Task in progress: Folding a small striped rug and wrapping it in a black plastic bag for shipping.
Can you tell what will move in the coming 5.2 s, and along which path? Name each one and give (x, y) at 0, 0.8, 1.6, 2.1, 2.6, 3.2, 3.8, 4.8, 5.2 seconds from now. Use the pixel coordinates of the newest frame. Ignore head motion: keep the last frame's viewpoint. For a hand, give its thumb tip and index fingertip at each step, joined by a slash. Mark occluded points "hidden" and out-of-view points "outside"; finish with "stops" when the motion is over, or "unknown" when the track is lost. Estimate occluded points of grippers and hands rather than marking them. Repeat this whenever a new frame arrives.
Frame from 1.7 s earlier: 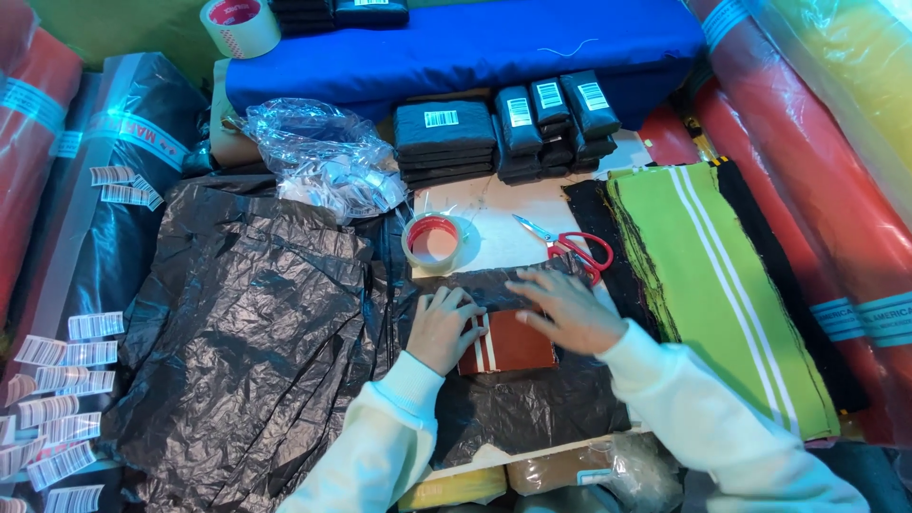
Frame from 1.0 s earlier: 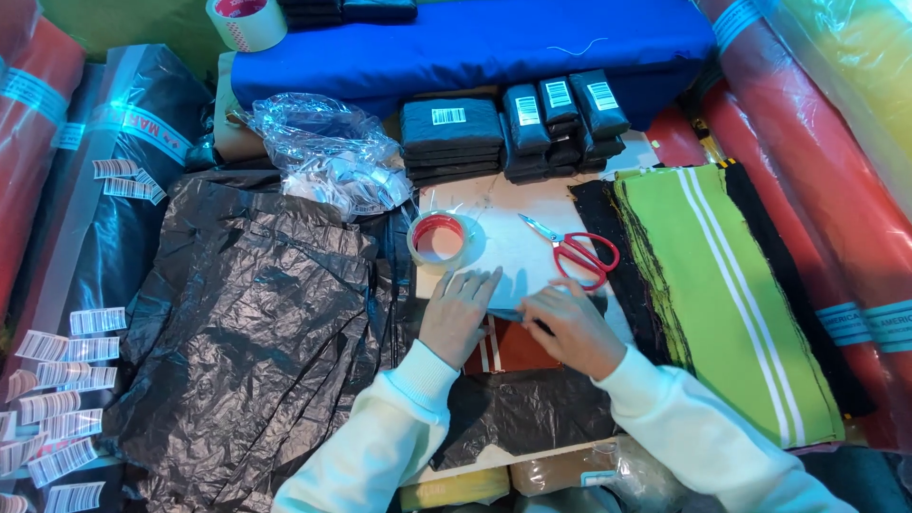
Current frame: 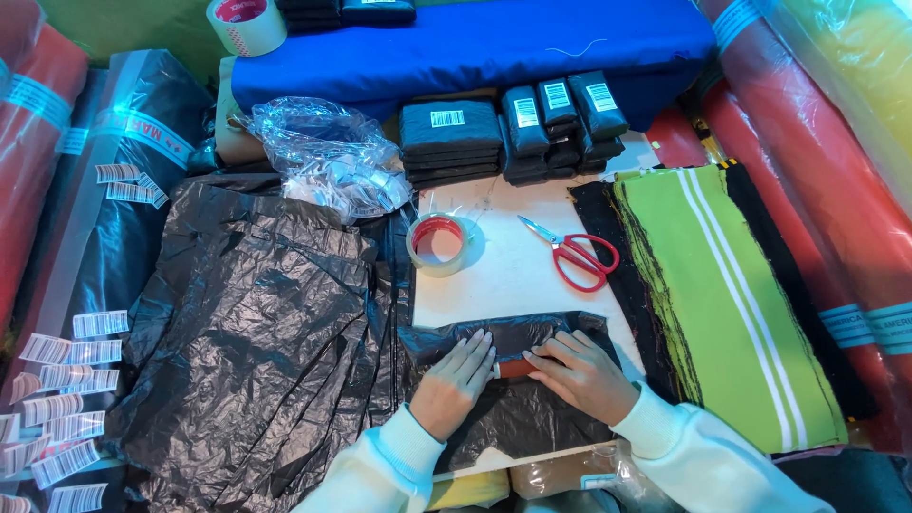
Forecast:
black plastic wrapping bag: (513, 392) (518, 391) (513, 393) (507, 393) (506, 391) (513, 373) (512, 353) (516, 393) (512, 392)
left hand: (488, 370)/(494, 353) (482, 371)/(491, 358) (486, 368)/(489, 360) (404, 345)/(410, 330) (391, 339)/(393, 336) (503, 414)/(499, 404) (493, 337)/(490, 335) (493, 375)/(485, 359) (471, 368)/(468, 339)
right hand: (531, 373)/(528, 356) (581, 348)/(568, 341) (519, 375)/(508, 355) (518, 367)/(511, 357) (516, 368)/(513, 360) (524, 381)/(514, 360) (543, 337)/(538, 336) (536, 374)/(535, 346) (526, 384)/(515, 363)

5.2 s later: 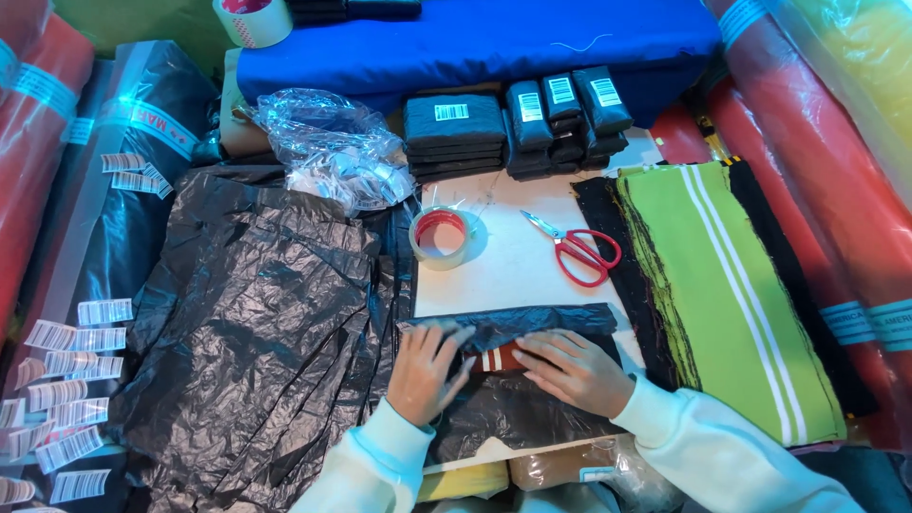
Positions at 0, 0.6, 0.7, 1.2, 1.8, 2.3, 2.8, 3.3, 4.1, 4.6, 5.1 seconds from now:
folded red-brown rug with white stripes: (503, 359) (507, 356) (507, 351) (508, 325) hidden hidden hidden hidden hidden hidden hidden
black plastic wrapping bag: (513, 383) (519, 389) (519, 390) (513, 361) (513, 349) (512, 353) (511, 352) (516, 352) (514, 352) (506, 354) (513, 348)
left hand: (472, 360)/(470, 330) (493, 324)/(497, 304) (485, 313)/(495, 295) (491, 300)/(493, 290) (502, 340)/(510, 324) (507, 348)/(514, 324) (508, 349)/(516, 328) (505, 354)/(515, 327) (492, 351)/(508, 329) (424, 369)/(441, 350) (508, 397)/(497, 390)
right hand: (526, 375)/(516, 354) (524, 387)/(516, 366) (524, 383)/(516, 365) (518, 346)/(514, 335) (525, 350)/(523, 344) (524, 340)/(523, 331) (527, 359)/(514, 321) (549, 380)/(570, 307) (523, 351)/(524, 343) (524, 359)/(528, 346) (535, 362)/(526, 346)

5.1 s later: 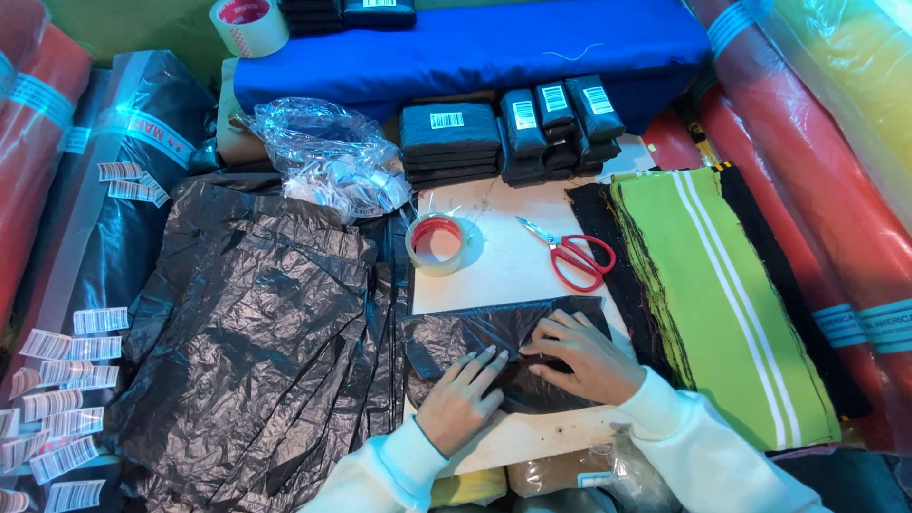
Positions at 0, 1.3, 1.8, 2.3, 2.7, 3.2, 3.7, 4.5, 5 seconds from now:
black plastic wrapping bag: (509, 356) (509, 333) (515, 330) (515, 330) (509, 329) stops
left hand: (504, 405)/(494, 398) (494, 341)/(491, 337) (495, 334)/(490, 331) (494, 337)/(490, 332) (496, 331)/(489, 330) (467, 353)/(477, 332) (450, 385)/(436, 367) (434, 379)/(438, 362) (410, 356)/(404, 370)
right hand: (531, 370)/(522, 354) (534, 331)/(536, 329) (560, 326)/(557, 329) (571, 309)/(574, 306) (516, 400)/(513, 334) stops

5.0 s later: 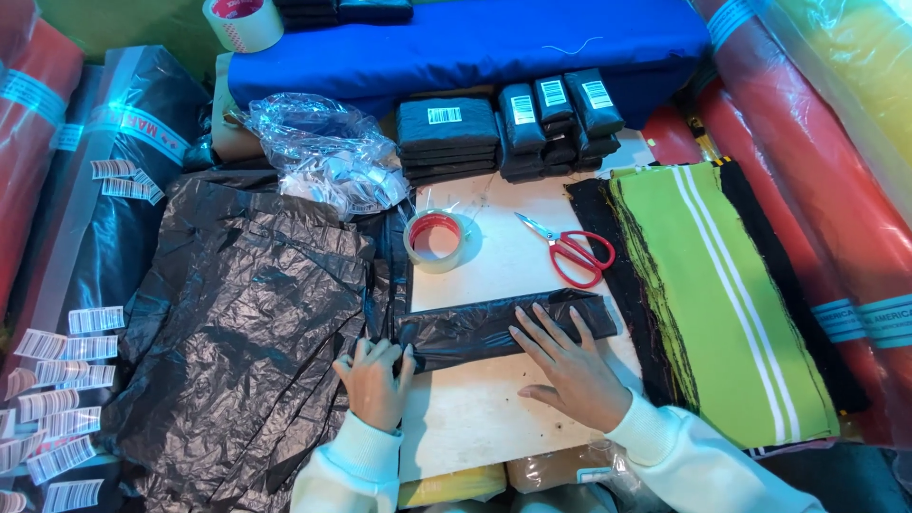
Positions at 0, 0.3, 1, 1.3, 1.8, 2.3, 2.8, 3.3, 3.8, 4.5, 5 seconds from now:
black plastic wrapping bag: (504, 329) (504, 328) (521, 361) (524, 365) (525, 365) (526, 366) (523, 365) (522, 366) (514, 342) stops
left hand: (408, 351)/(403, 366) (439, 362)/(440, 341) (513, 404)/(511, 359) (512, 400)/(505, 347) (510, 393)/(517, 345) (522, 374)/(521, 345) (540, 392)/(519, 331) (543, 410)/(519, 324) (531, 383)/(508, 302) stops
right hand: (516, 394)/(509, 329) (524, 353)/(511, 329) (545, 353)/(544, 341) (538, 377)/(527, 331) (529, 379)/(518, 317) (529, 385)/(526, 311) (538, 413)/(539, 321) (533, 412)/(538, 319) (532, 321)/(527, 293) (463, 228)/(467, 232) (513, 303)/(506, 306)

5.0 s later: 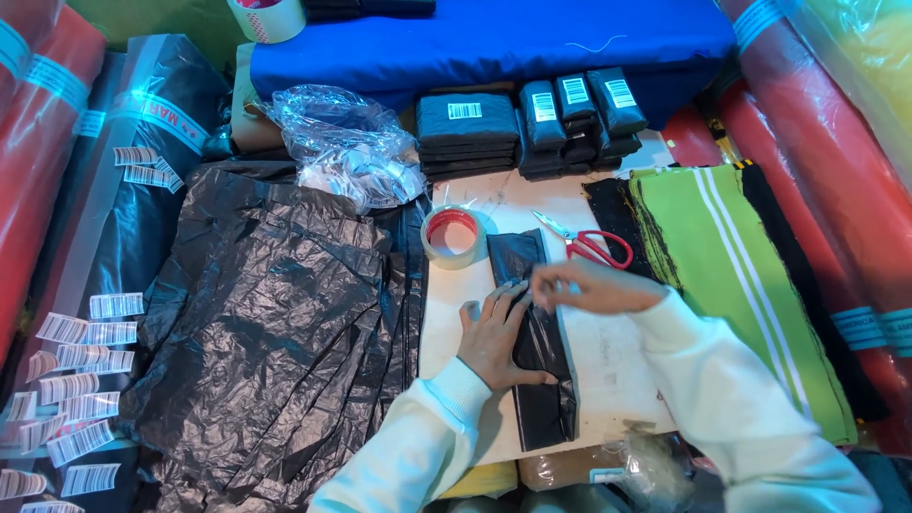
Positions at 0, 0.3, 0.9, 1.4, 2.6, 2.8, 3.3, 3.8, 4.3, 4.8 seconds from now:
red-handled scissors: (583, 242) (583, 242) (583, 242) (583, 242) (583, 242) (583, 242) (578, 248) (552, 233) (521, 248) (504, 243)
right hand: (537, 300)/(529, 302) (557, 353)/(554, 363) (557, 357)/(562, 364) (556, 363)/(558, 362) (552, 360)/(557, 379) (555, 354)/(556, 370) (594, 270)/(597, 252) (554, 251)/(557, 236) (511, 248)/(519, 264) (488, 240)/(498, 256)

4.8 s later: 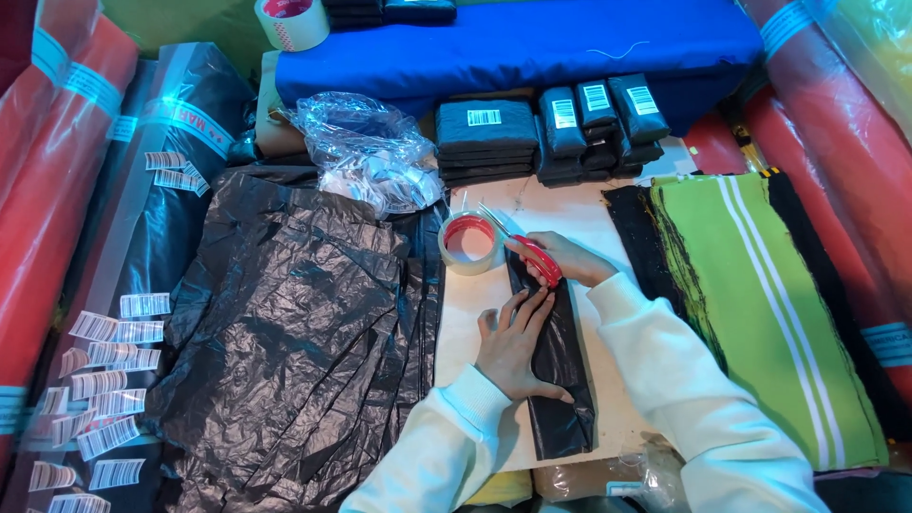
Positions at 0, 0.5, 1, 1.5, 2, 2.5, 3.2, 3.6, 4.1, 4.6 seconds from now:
red-handled scissors: (523, 249) (530, 254) (548, 252) (526, 247) (525, 246) (538, 221) (552, 221) stops
right hand: (506, 245)/(516, 261) (517, 249)/(523, 261) (535, 245)/(538, 261) (511, 242)/(518, 258) (508, 241)/(518, 257) (530, 231)/(536, 219) (530, 223)/(519, 204) (490, 211)/(477, 219) (490, 212)/(476, 216) (496, 219)/(501, 223)

